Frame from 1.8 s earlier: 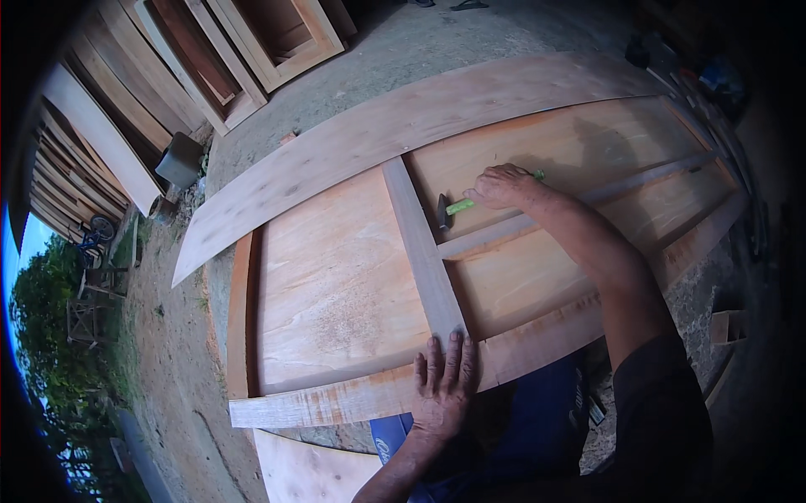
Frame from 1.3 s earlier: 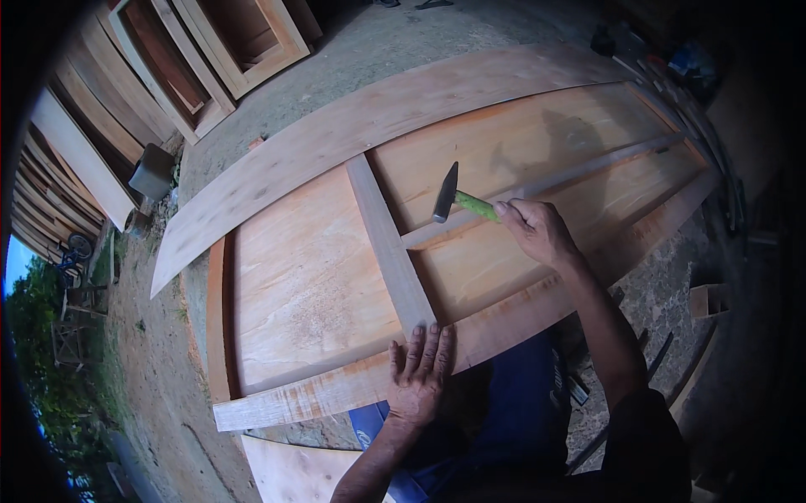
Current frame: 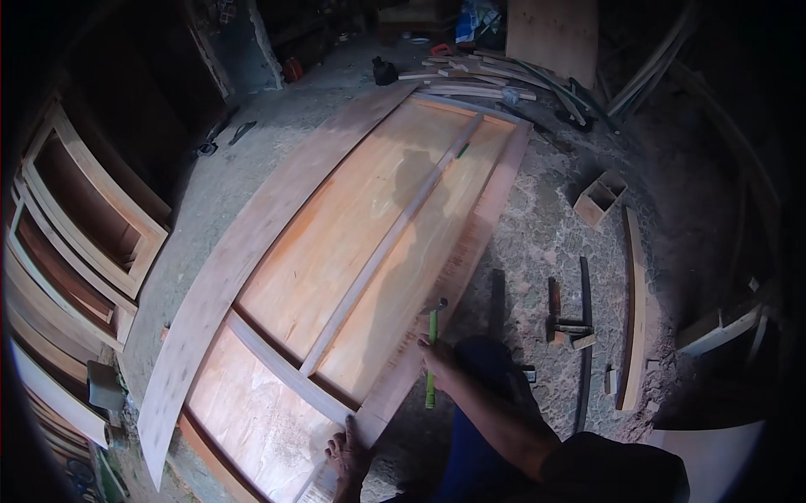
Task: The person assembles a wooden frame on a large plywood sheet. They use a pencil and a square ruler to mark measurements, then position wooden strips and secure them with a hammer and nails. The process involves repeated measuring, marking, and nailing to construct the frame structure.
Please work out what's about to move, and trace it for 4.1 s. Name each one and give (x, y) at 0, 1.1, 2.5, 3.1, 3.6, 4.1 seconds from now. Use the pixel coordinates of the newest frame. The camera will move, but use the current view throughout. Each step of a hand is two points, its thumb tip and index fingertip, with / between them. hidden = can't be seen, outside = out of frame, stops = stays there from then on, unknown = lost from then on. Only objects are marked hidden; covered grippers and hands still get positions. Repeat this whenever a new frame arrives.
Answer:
hammer with green handle: (433, 329) (455, 283) (273, 332) (281, 347) (483, 260) (520, 311)
left hand: (376, 449)/(345, 417) (373, 389)/(351, 376) unknown
right hand: (416, 341)/(415, 341) (473, 299)/(473, 292) (303, 324)/(295, 324) (313, 338)/(304, 341) (494, 286)/(502, 269) (514, 336)/(512, 331)

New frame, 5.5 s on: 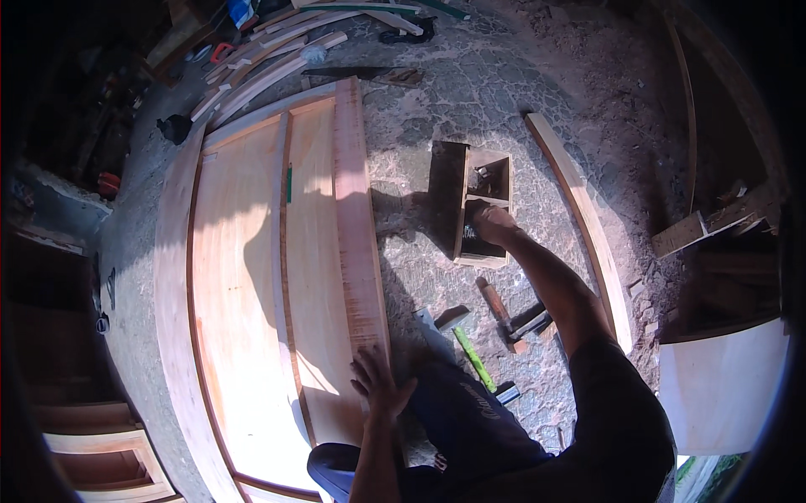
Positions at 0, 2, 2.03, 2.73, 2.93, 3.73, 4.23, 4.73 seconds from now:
small metal nails: hidden hidden hidden hidden hidden hidden (454, 281) (417, 374)
left hand: (416, 383)/(372, 349) (414, 380)/(374, 348) (412, 376)/(373, 346) (407, 331)/(417, 324) (386, 356)/(389, 348) (385, 357)/(390, 352) (379, 343)/(410, 330) (395, 378)/(412, 374)
right hand: (486, 227)/(480, 221) (483, 228)/(481, 230) (483, 230)/(480, 232) (480, 253)/(479, 248) (484, 234)/(478, 231) (478, 232)/(481, 229) (459, 284)/(463, 283) (423, 371)/(429, 360)

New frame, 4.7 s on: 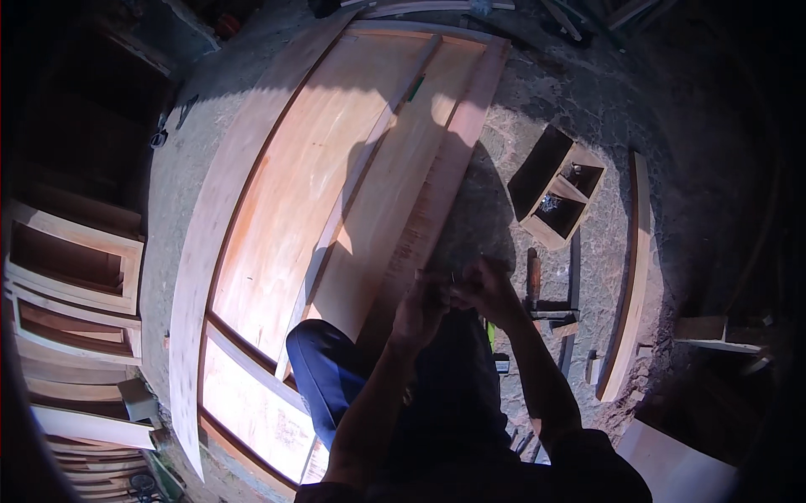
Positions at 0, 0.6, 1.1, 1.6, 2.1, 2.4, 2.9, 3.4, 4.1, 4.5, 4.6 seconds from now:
hammer with green handle: (490, 331) hidden hidden (430, 248) (291, 331) (280, 340) (270, 334) (271, 325) (285, 341) (278, 327) (274, 336)
small metal nails: (450, 284) (324, 382) (289, 368) (275, 362) (273, 362) (272, 363) (275, 365) (274, 364) (273, 368) hidden hidden
left hand: (429, 277)/(445, 281) (336, 357)/(341, 354) (237, 380)/(244, 379) (284, 360)/(288, 360) (285, 363)/(290, 364) (286, 363)/(290, 363) (286, 361)/(291, 361) (286, 360)/(290, 361) (300, 376)/(295, 367) stops
right hand: (456, 284)/(466, 279) (452, 306)/(447, 290) (507, 293)/(509, 279) (427, 292)/(432, 284) (306, 348)/(308, 339) (294, 346)/(287, 337) (291, 339)/(279, 329) (294, 337)/(280, 324) (302, 345)/(292, 333) (296, 339)/(288, 327) (289, 336)/(275, 323)

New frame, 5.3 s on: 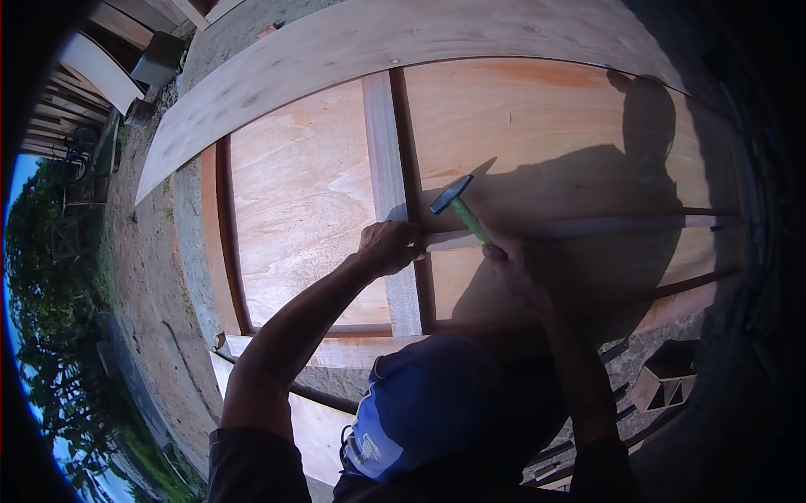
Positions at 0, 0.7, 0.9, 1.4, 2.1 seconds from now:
hammer with green handle: (465, 213) (518, 191) (467, 224) (512, 188) (448, 235)
left hand: (424, 256)/(417, 247) (403, 230)/(397, 207) (383, 219)/(371, 200) (387, 222)/(379, 212) (386, 220)/(380, 215)
right hand: (491, 238)/(492, 206) (501, 247)/(505, 216) (494, 254)/(493, 221) (506, 238)/(514, 206) (482, 257)/(491, 223)

